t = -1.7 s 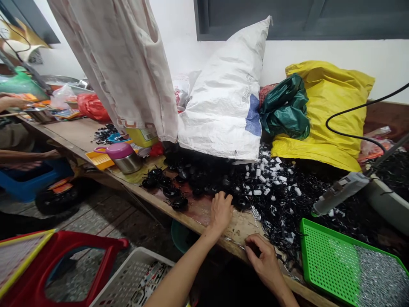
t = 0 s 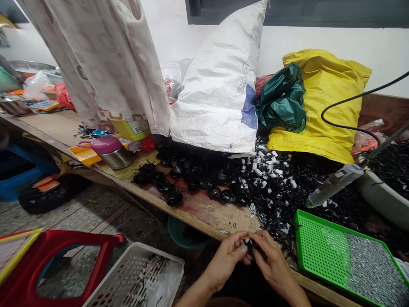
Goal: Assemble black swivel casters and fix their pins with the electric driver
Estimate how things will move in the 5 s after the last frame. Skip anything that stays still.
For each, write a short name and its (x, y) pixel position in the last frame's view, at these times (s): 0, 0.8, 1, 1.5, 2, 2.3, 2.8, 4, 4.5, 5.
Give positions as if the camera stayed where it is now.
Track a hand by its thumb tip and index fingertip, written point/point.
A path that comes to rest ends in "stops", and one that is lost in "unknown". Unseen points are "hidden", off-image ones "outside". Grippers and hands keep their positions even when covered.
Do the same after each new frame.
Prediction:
small white and black plastic insert: (247, 242) (248, 255) (249, 254) (250, 259) (236, 228) (236, 225) (248, 229) (252, 239) (250, 235) (251, 240)
left hand: (251, 247)/(253, 236) (250, 268)/(247, 250) (252, 264)/(250, 250) (249, 267)/(250, 254) (240, 233)/(237, 223) (240, 229)/(236, 219) (251, 233)/(249, 222) (255, 245)/(259, 238) (255, 242)/(253, 234) (243, 206)/(249, 195)
right hand: (257, 248)/(248, 237) (250, 269)/(254, 256) (250, 266)/(249, 250) (246, 268)/(252, 256) (257, 219)/(254, 220) (259, 230)/(256, 230) (259, 229)/(256, 232) (257, 239)/(255, 242) (256, 247)/(251, 234) (256, 244)/(254, 236)

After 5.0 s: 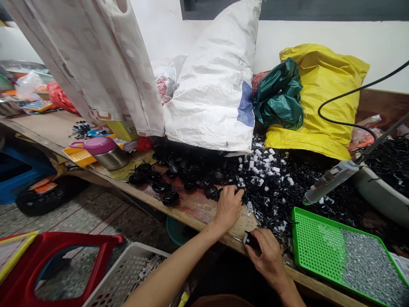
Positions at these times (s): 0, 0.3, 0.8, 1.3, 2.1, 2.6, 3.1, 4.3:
black round caster body: (240, 199) (241, 199) (244, 200) (249, 235) (239, 257) (212, 216) (208, 213) (206, 211)
black round caster body: hidden hidden hidden (231, 203) (231, 203) (229, 205) (242, 203) (235, 220)
small white and black plastic insert: (247, 239) (247, 240) (258, 230) (256, 238) (242, 256) (212, 210) hidden (206, 209)
left hand: (239, 205)/(245, 194) (240, 205)/(247, 201) (246, 206)/(248, 195) (251, 246)/(257, 227) (248, 270)/(252, 253) (213, 213)/(214, 206) (211, 211)/(209, 200) (240, 225)/(239, 209)
right hand: (252, 243)/(250, 235) (252, 244)/(249, 236) (261, 236)/(263, 228) (259, 243)/(260, 237) (245, 270)/(242, 257) (236, 213)/(233, 201) (245, 206)/(238, 199) (247, 191)/(252, 199)

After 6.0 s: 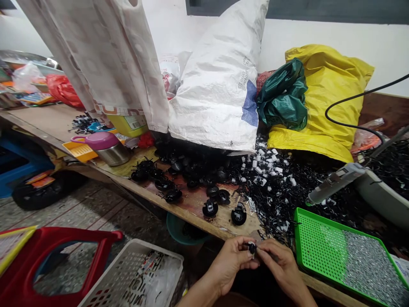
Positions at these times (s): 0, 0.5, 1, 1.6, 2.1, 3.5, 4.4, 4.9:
small white and black plastic insert: (252, 248) (246, 237) (246, 227) (246, 225) (249, 228) (251, 236) (248, 239) (255, 228)
left hand: (256, 254)/(255, 243) (250, 243)/(248, 232) (249, 233)/(249, 224) (251, 230)/(250, 220) (252, 233)/(253, 223) (256, 243)/(258, 235) (241, 220)/(238, 205) (244, 228)/(246, 222)
right hand: (262, 249)/(257, 251) (266, 226)/(264, 231) (269, 233)/(265, 234) (258, 223)/(258, 227) (258, 233)/(251, 227) (255, 237)/(253, 237) (253, 244)/(253, 236) (257, 234)/(259, 226)

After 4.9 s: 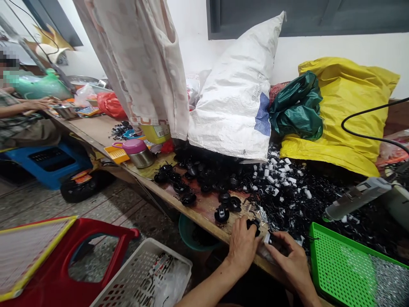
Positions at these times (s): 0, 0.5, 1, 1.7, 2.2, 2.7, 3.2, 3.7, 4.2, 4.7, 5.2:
black round caster body: (253, 227) (251, 246) (244, 258) (250, 253) (242, 249) (206, 213) (215, 207) (217, 213) (215, 213) stops
small white and black plastic insert: (267, 239) (254, 242) (247, 255) (253, 253) (242, 246) (208, 209) hidden hidden hidden (214, 210) (214, 210)
small white and black plastic insert: hidden hidden hidden hidden hidden hidden hidden hidden (259, 194) (259, 235) (258, 239)
left hand: (256, 238)/(258, 232) (257, 258)/(256, 234) (253, 275)/(247, 247) (256, 267)/(256, 245) (249, 260)/(247, 243) (208, 213)/(208, 206) (214, 206)/(215, 200) (214, 207)/(216, 198) (219, 215)/(219, 205) (264, 244)/(267, 230) (258, 246)/(264, 235)
right hand: (269, 245)/(271, 237) (256, 249)/(258, 242) (250, 262)/(250, 253) (257, 260)/(257, 253) (248, 259)/(245, 248) (260, 246)/(257, 243) (261, 207)/(256, 208) (259, 191)/(255, 190) (263, 189)/(262, 193) (264, 228)/(266, 238) (259, 241)/(256, 236)

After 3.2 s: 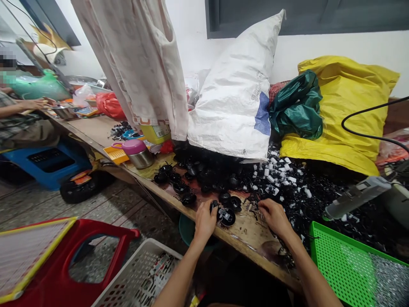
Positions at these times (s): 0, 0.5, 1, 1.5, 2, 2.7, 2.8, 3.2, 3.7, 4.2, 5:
small white and black plastic insert: hidden hidden (259, 193) (259, 234) (258, 239) (254, 238) (254, 239) (244, 241) (244, 240) (247, 237) (258, 236)
left hand: (215, 206)/(215, 200) (214, 207)/(216, 198) (220, 215)/(219, 205) (264, 244)/(268, 230) (258, 246)/(265, 234) (258, 243)/(261, 238) (256, 241)/(258, 238) (248, 244)/(240, 243) (247, 244)/(245, 235) (250, 239)/(247, 230) (263, 242)/(261, 233)
right hand: (261, 207)/(256, 208) (259, 191)/(255, 190) (263, 189)/(262, 192) (264, 227)/(267, 238) (260, 241)/(256, 235) (261, 237)/(257, 234) (260, 235)/(256, 233) (248, 229)/(247, 233) (239, 216)/(241, 211) (257, 225)/(254, 228) (267, 242)/(259, 240)

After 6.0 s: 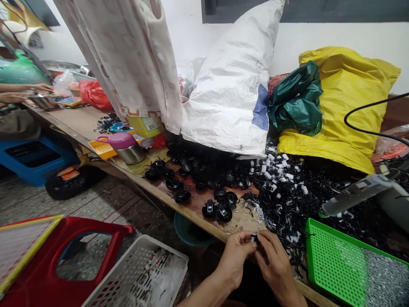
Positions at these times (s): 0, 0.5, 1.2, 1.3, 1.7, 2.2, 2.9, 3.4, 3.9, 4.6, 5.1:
black round caster body: (231, 200) (233, 201) (256, 235) (256, 237) (257, 248) (245, 243) (253, 243) (254, 245) stops
small white and black plastic insert: (254, 239) (256, 243) (259, 233) (260, 236) (253, 245) (242, 234) (250, 239) (252, 239) (255, 240) (260, 241) (256, 238)
left hand: (262, 247)/(261, 237) (233, 197)/(243, 196) (256, 233)/(261, 227) (256, 237)/(261, 231) (260, 256)/(260, 246) (247, 241)/(245, 229) (256, 247)/(256, 234) (261, 250)/(259, 237) (263, 248)/(262, 236) (259, 250)/(264, 240) (259, 246)/(260, 235)
right hand: (261, 249)/(255, 236) (259, 248)/(258, 239) (261, 240)/(263, 233) (261, 241)/(261, 236) (260, 258)/(257, 250) (258, 217)/(251, 218) (255, 251)/(251, 239) (255, 255)/(254, 241) (263, 253)/(256, 240) (302, 209)/(293, 205) (302, 203)/(299, 201)

